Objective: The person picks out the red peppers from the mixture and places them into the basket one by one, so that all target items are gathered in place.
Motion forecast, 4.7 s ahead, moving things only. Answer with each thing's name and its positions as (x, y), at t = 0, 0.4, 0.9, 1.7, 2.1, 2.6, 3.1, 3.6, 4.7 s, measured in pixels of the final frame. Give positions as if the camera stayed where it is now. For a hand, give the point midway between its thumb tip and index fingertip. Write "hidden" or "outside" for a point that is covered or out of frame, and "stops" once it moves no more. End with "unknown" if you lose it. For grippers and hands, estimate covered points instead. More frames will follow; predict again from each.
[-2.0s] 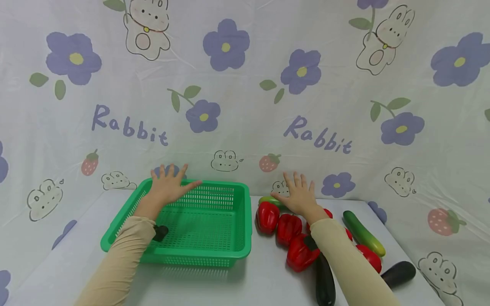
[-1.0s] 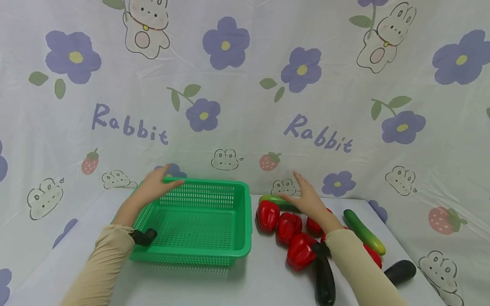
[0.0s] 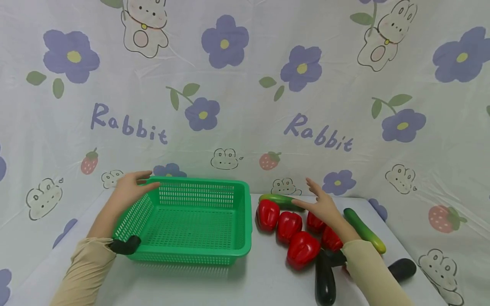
left hand: (169, 175) (161, 177) (152, 181) (139, 190) (134, 193) (137, 201) (136, 205) (135, 208) (133, 210)

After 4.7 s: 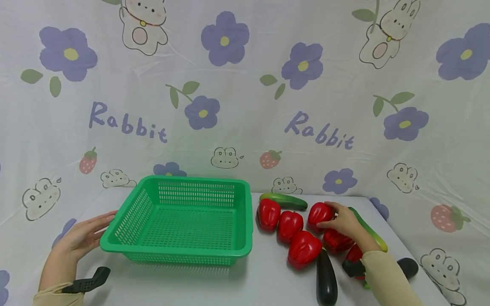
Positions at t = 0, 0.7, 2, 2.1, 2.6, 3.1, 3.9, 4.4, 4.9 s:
red bell pepper: (321, 217) (321, 211) (303, 189) (302, 188) (292, 184) (283, 181) (265, 179) (257, 178) (248, 179)
right hand: (319, 208) (320, 203) (304, 184) (303, 183) (294, 180) (286, 177) (271, 174) (262, 174) (255, 174)

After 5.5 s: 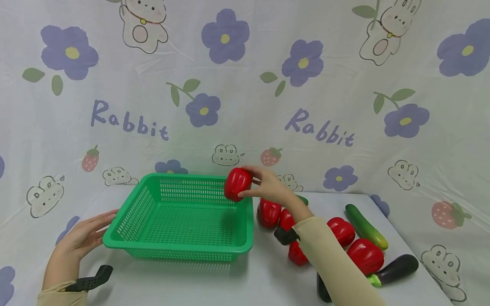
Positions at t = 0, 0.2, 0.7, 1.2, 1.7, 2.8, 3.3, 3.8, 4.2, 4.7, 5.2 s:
red bell pepper: (238, 184) (235, 186) (230, 194) (227, 203) (227, 214) stops
right hand: (245, 178) (242, 180) (237, 186) (234, 193) (234, 200) (232, 203) (233, 202) (240, 195) (251, 191) (262, 193) (275, 198)

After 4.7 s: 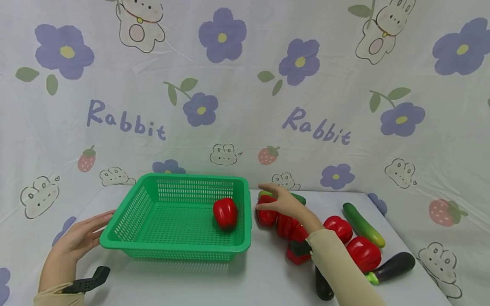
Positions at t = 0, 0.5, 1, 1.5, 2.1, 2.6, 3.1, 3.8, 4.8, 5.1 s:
red bell pepper: (288, 224) (288, 224) (288, 224) (288, 224) (290, 218) (291, 215) (293, 204) (279, 187) (245, 175) (236, 177)
right hand: (260, 192) (273, 197) (281, 205) (287, 208) (288, 209) (289, 206) (292, 196) (279, 182) (247, 172) (237, 173)

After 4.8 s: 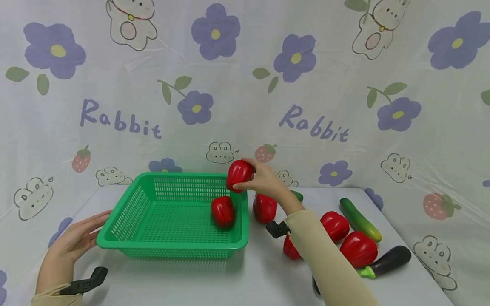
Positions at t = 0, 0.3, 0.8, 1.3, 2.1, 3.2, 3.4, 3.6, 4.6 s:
red bell pepper: (240, 175) (230, 177) (218, 183) (208, 194) (214, 218) (220, 227) stops
right hand: (243, 171) (234, 171) (222, 178) (214, 187) (218, 209) (224, 221) (224, 222) (225, 224) (223, 217)

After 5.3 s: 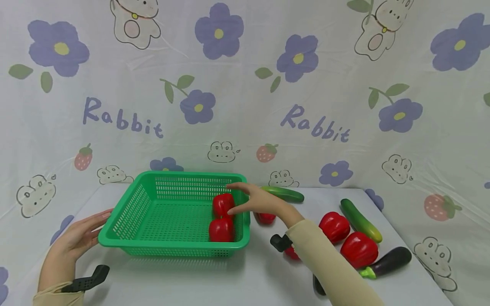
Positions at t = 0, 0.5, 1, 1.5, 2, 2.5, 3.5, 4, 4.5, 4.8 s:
red bell pepper: (265, 210) (265, 210) (265, 210) (265, 210) (265, 210) (266, 207) (266, 206) (265, 203) (266, 195) (265, 190)
right hand: (233, 195) (249, 185) (260, 188) (265, 194) (268, 199) (268, 199) (268, 199) (269, 196) (270, 188) (269, 184)

